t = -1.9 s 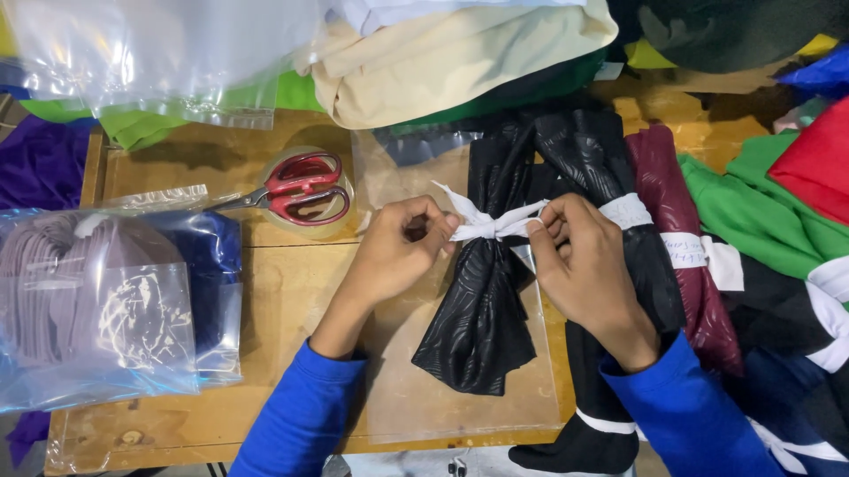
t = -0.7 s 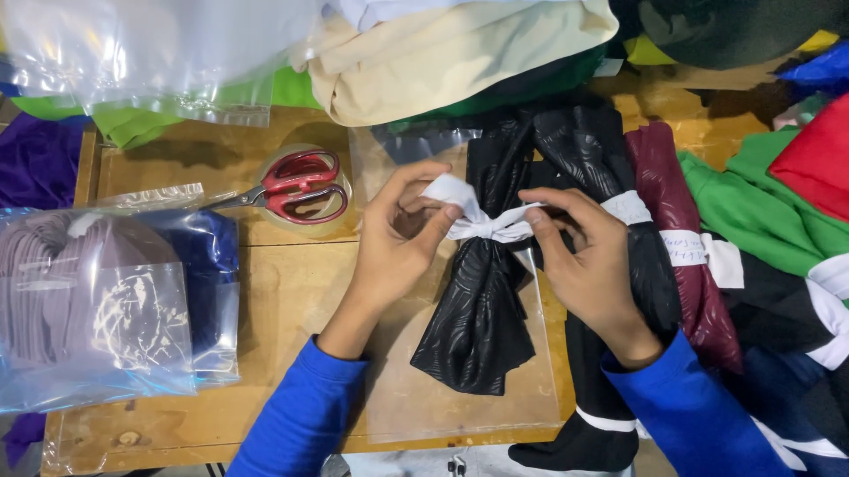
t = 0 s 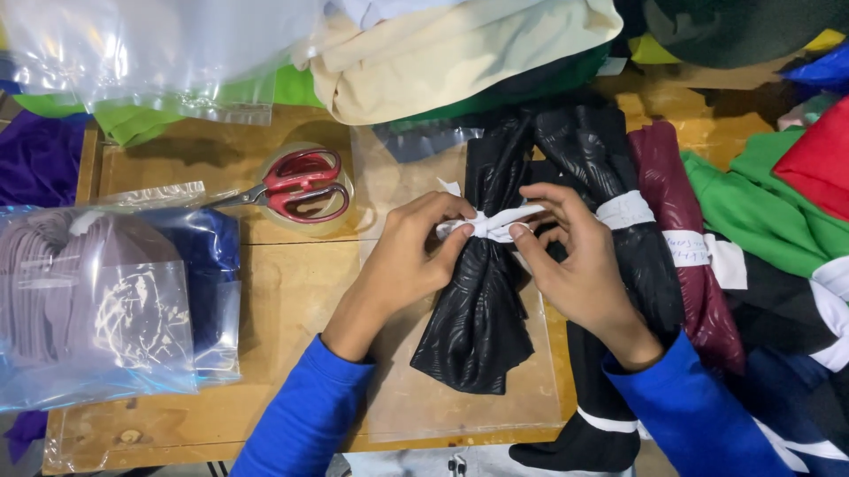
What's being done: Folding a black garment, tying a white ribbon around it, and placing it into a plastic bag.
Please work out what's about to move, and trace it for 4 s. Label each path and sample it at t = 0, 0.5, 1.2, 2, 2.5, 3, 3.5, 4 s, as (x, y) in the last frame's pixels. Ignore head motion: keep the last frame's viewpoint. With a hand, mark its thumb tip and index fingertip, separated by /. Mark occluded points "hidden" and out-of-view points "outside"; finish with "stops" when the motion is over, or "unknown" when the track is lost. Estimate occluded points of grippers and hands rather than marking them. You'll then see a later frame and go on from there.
shiny black garment: (484, 272) (487, 276) (485, 272) (478, 274) (484, 271) (482, 274) (488, 289) (490, 292)
white ribbon: (488, 228) (498, 235) (496, 229) (477, 233) (487, 238) (500, 259) (502, 266) (492, 263)
left hand: (471, 230)/(477, 217) (491, 249)/(498, 221) (470, 245)/(465, 231) (454, 218)/(445, 214) (416, 221)/(430, 206) (458, 272)/(510, 234) (455, 261)/(516, 239) (456, 256)/(502, 239)
right hand: (515, 230)/(521, 189) (524, 223)/(522, 215) (662, 201)/(672, 197) (503, 244)/(485, 209) (516, 235)/(513, 228) (486, 267)/(480, 264) (575, 227)/(532, 281) (632, 197)/(568, 204)

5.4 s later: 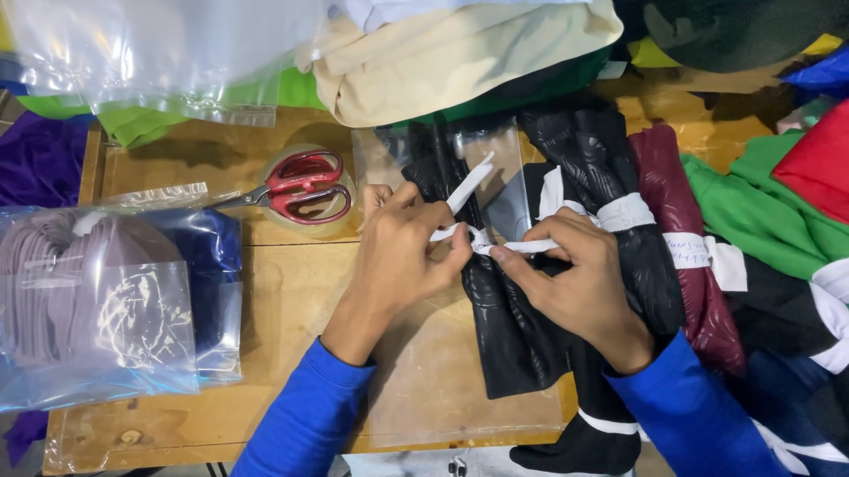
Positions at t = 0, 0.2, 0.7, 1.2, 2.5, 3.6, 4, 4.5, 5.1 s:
shiny black garment: (487, 274) (492, 271) (487, 268) (481, 311) (464, 274) (467, 271) (460, 265) (464, 301) (453, 285)
white ribbon: (482, 245) (485, 248) (471, 261) (483, 293) (475, 251) (476, 245) (474, 242) (481, 276) (485, 245)
left hand: (465, 230)/(448, 240) (472, 237)/(457, 242) (459, 229)/(454, 231) (453, 289)/(447, 303) (454, 255)/(425, 276) (445, 251)/(423, 282) (446, 221)/(449, 234) (473, 286)/(468, 297) (473, 283)/(462, 287)
right hand: (499, 249)/(520, 257) (479, 281)/(525, 247) (500, 284)/(514, 269) (509, 266)/(529, 297) (509, 242)/(509, 244) (521, 232)/(532, 244) (531, 243)/(528, 264) (520, 239)/(513, 243) (500, 250)/(493, 243)

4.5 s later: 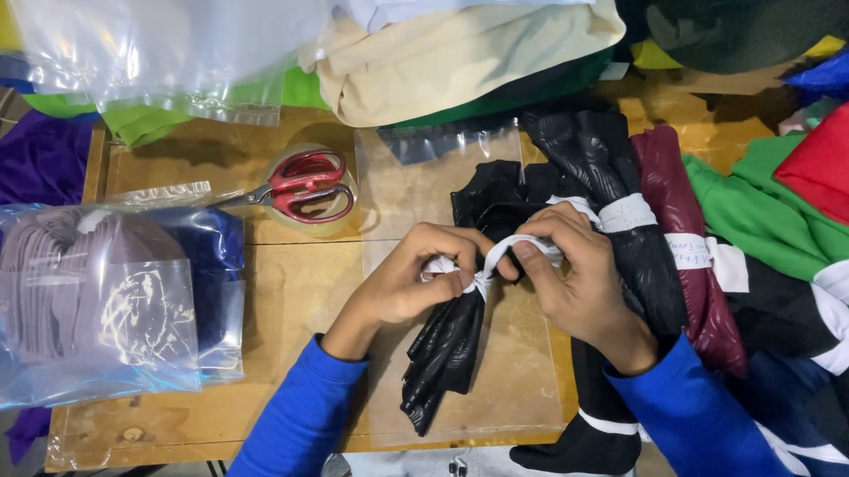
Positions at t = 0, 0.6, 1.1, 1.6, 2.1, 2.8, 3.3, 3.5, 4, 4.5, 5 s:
shiny black garment: (466, 301) (454, 285) (454, 290) (460, 288) (473, 273) (467, 284) (469, 290) (467, 292) (468, 296) (470, 293) (472, 284)
white ribbon: (483, 276) (486, 245) (496, 243) (494, 248) (489, 245) (496, 261) (501, 277) (502, 279) (479, 265) (482, 257) (491, 261)
left hand: (474, 286)/(470, 297) (474, 283)/(463, 287) (484, 289)/(466, 293) (487, 277)/(470, 291) (455, 207)/(474, 228) (495, 239)/(499, 212) (502, 250)/(504, 218) (498, 248)/(501, 216) (488, 244)/(495, 227) (471, 231)/(484, 214) (494, 250)/(495, 227)
right hand: (522, 240)/(515, 244) (501, 250)/(494, 243) (492, 259)/(504, 268) (490, 264)/(501, 269) (503, 250)/(499, 246) (509, 270)/(481, 269) (504, 276)/(483, 278) (500, 279)/(481, 285) (495, 279)/(477, 287) (496, 269)/(475, 270) (503, 263)/(485, 266)

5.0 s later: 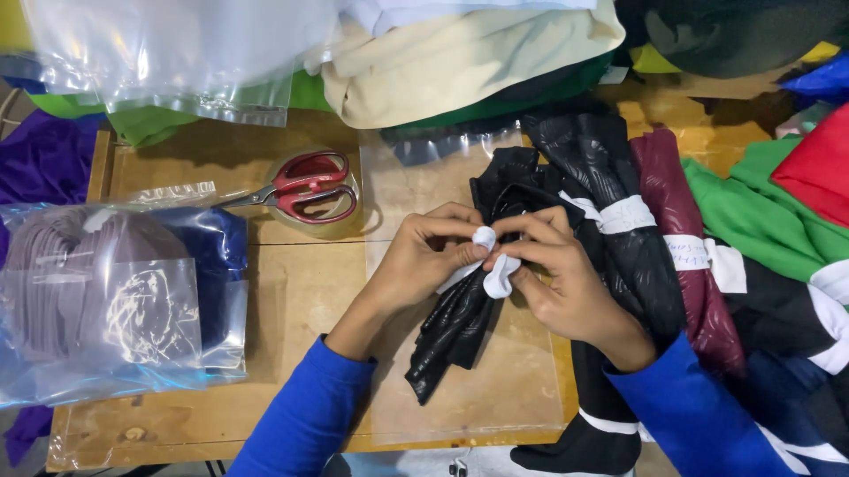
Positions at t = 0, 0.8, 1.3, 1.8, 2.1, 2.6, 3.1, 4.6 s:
shiny black garment: (474, 284) (493, 294) (496, 291) (498, 291) (499, 297) (494, 287) (489, 280) (488, 281)
white ribbon: (492, 261) (505, 248) (488, 250) (489, 250) (489, 264) (493, 247) (492, 246) (499, 251)
left hand: (496, 250)/(496, 227) (513, 287)/(507, 206) (514, 278)/(503, 247) (511, 274)/(508, 242) (509, 284)/(500, 268) (506, 256)/(496, 242) (495, 239)/(495, 230) (498, 236)/(498, 233)
right hand: (504, 263)/(487, 266) (498, 254)/(486, 250) (509, 249)/(505, 288) (511, 242)/(517, 287) (507, 240)/(487, 251) (500, 263)/(491, 237) (507, 253)/(501, 245) (497, 257)/(506, 253)

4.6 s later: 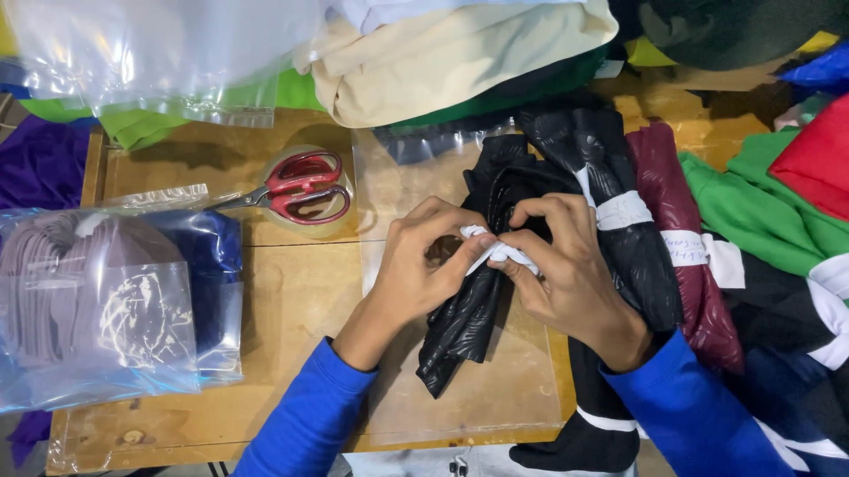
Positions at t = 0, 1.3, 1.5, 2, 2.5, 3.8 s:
shiny black garment: (483, 280) (492, 278) (487, 278) (484, 277) (475, 272) (467, 269)
white ribbon: (494, 249) (481, 253) (481, 251) (478, 250) (474, 246) (475, 242)
left hand: (492, 235)/(492, 231) (487, 236)/(486, 234) (484, 228)/(481, 232) (479, 222)/(477, 232) (464, 212)/(464, 222) (429, 201)/(430, 200)
right hand: (491, 255)/(501, 251) (500, 247)/(502, 244) (501, 247)/(504, 250) (501, 249)/(504, 257) (498, 253)/(502, 264) (498, 264)/(509, 271)

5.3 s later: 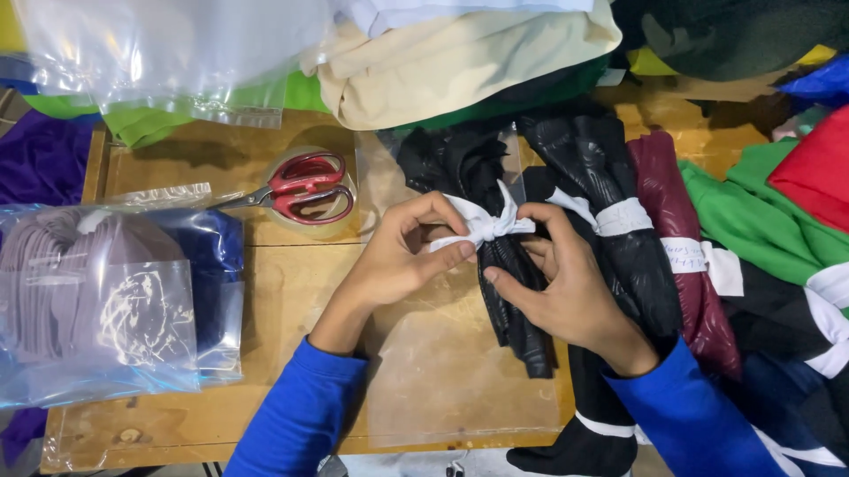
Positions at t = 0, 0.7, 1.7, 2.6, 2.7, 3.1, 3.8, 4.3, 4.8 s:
shiny black garment: (499, 254) (509, 242) (504, 243) (497, 268) stops
white ribbon: (487, 228) (486, 243) (484, 228) (491, 244) stops
left hand: (474, 246)/(469, 230) (462, 257)/(470, 205) (485, 254)/(471, 231) (476, 259)/(463, 259) (475, 254)/(461, 259) (485, 258)/(464, 270) (479, 248)/(456, 270) (476, 256)/(444, 268) (471, 263)/(442, 271)
right hand: (492, 273)/(513, 215) (524, 264)/(530, 207) (504, 258)/(516, 195) (504, 241)/(503, 261) (510, 242)/(508, 265) (517, 234)/(517, 260) (529, 225)/(539, 246) (534, 226)/(548, 243) (546, 225)/(555, 239)

